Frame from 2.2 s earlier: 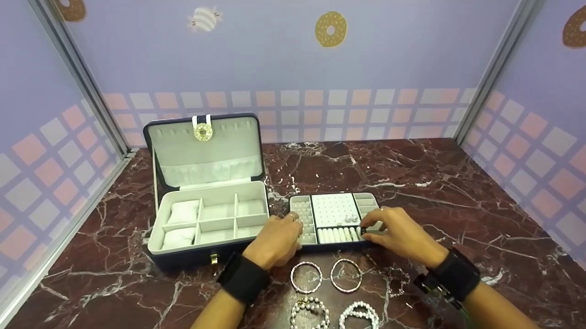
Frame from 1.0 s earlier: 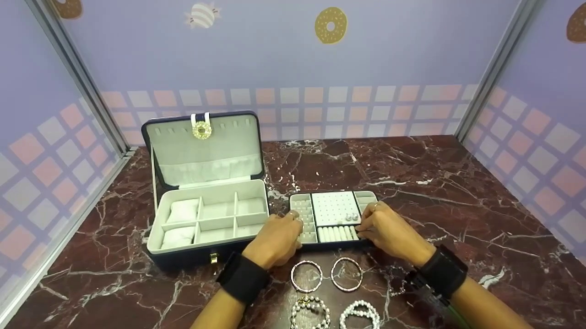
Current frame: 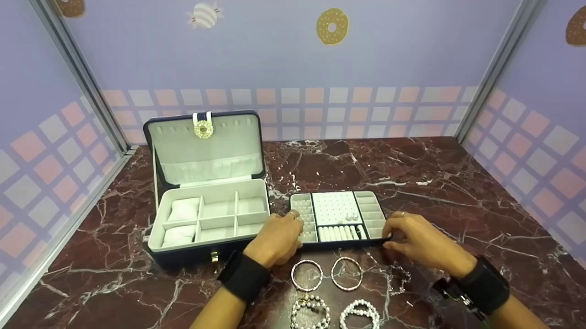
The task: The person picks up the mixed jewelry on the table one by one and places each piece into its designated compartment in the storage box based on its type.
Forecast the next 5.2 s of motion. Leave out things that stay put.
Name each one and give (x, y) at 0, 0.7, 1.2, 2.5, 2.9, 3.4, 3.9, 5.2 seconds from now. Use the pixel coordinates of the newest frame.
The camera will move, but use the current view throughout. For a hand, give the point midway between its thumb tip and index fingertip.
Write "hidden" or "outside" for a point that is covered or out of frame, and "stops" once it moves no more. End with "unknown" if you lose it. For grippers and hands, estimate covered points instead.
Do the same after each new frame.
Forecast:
small gold ring: hidden (454, 294) hidden (368, 245) (351, 228) stops
right hand: (381, 242) (434, 282) (445, 291) (368, 243) (350, 229) (341, 225) (340, 229) (359, 234)

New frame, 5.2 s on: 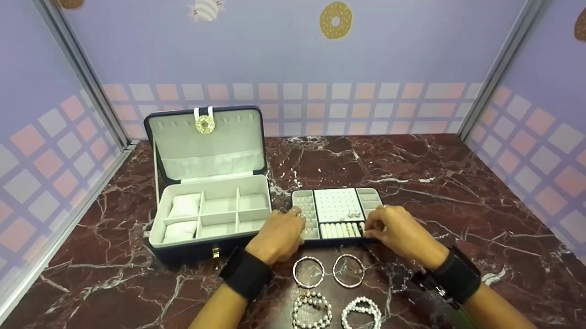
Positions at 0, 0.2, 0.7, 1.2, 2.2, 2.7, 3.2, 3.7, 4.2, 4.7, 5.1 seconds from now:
navy jewelry tray with white compartments: (341, 216) (341, 216) (341, 216) (341, 216) (348, 216) (365, 215) (383, 215) (398, 214) (412, 213) (425, 212) (434, 211)
left hand: (298, 233) (298, 233) (298, 234) (298, 233) (305, 236) (321, 234) (338, 230) (354, 230) (371, 229) (387, 228) (397, 227)
right hand: (362, 231) (368, 236) (374, 236) (379, 238) (387, 235) (406, 234) (424, 235) (442, 236) (456, 235) (469, 234) (480, 234)

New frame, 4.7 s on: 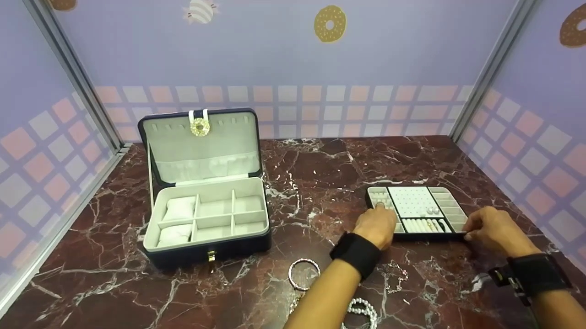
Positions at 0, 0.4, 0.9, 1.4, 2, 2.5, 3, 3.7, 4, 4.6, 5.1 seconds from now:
navy jewelry tray with white compartments: (418, 213) (428, 212) (433, 211) stops
open navy jewelry box: (207, 196) (207, 196) (207, 196) (207, 196) (207, 196) (206, 197) (211, 197) (258, 194) (281, 193) (319, 191) (321, 191)
left hand: (381, 229) (392, 228) (392, 230) (354, 207) (207, 193) (150, 227) (151, 229) (203, 223) (225, 226) (267, 222) (271, 220)
right hand: (462, 234) (472, 234) (477, 234) (445, 219) (329, 219) (261, 231) (264, 232) (310, 231) (334, 230) (372, 226) (373, 226)

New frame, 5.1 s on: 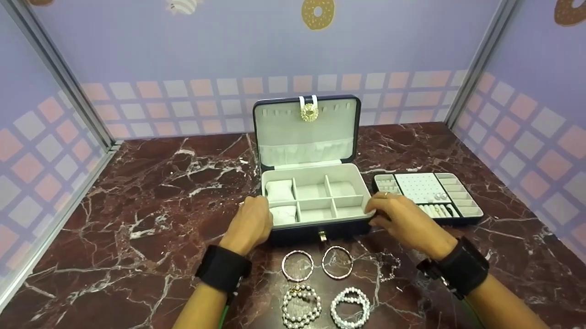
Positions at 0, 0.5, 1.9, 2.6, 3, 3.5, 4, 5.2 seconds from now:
white pearl bracelet: (350, 308) (350, 308) (342, 225) (344, 184) (343, 184) (339, 187) stops
right hand: (365, 215) (346, 274) (344, 214) (345, 172) (343, 174) (336, 179) (338, 187) (298, 283)

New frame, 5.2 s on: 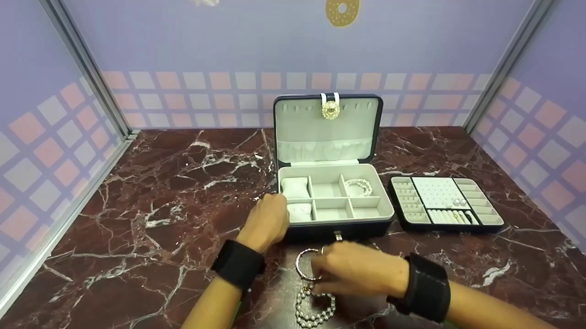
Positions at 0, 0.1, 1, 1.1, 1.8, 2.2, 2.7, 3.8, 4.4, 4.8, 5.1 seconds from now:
pearl bracelet with gold accents: (315, 306) (315, 306) (310, 283) (310, 270) (326, 181) (332, 187) (327, 190) (325, 190) (326, 190) (323, 192) (321, 192)
right hand: (313, 282) (316, 290) (310, 267) (309, 258) (325, 169) (329, 175) (332, 177) (327, 187) (335, 188) (327, 193) (332, 193)

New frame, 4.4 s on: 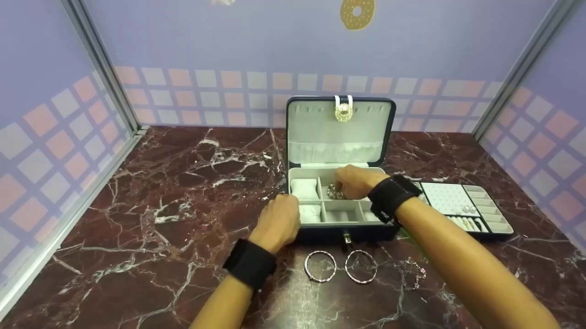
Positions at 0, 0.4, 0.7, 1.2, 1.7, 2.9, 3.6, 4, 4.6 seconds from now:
right hand: (345, 191) (337, 195) (342, 195) (344, 194) (338, 197) (330, 187) (344, 230) (359, 264) (363, 279)

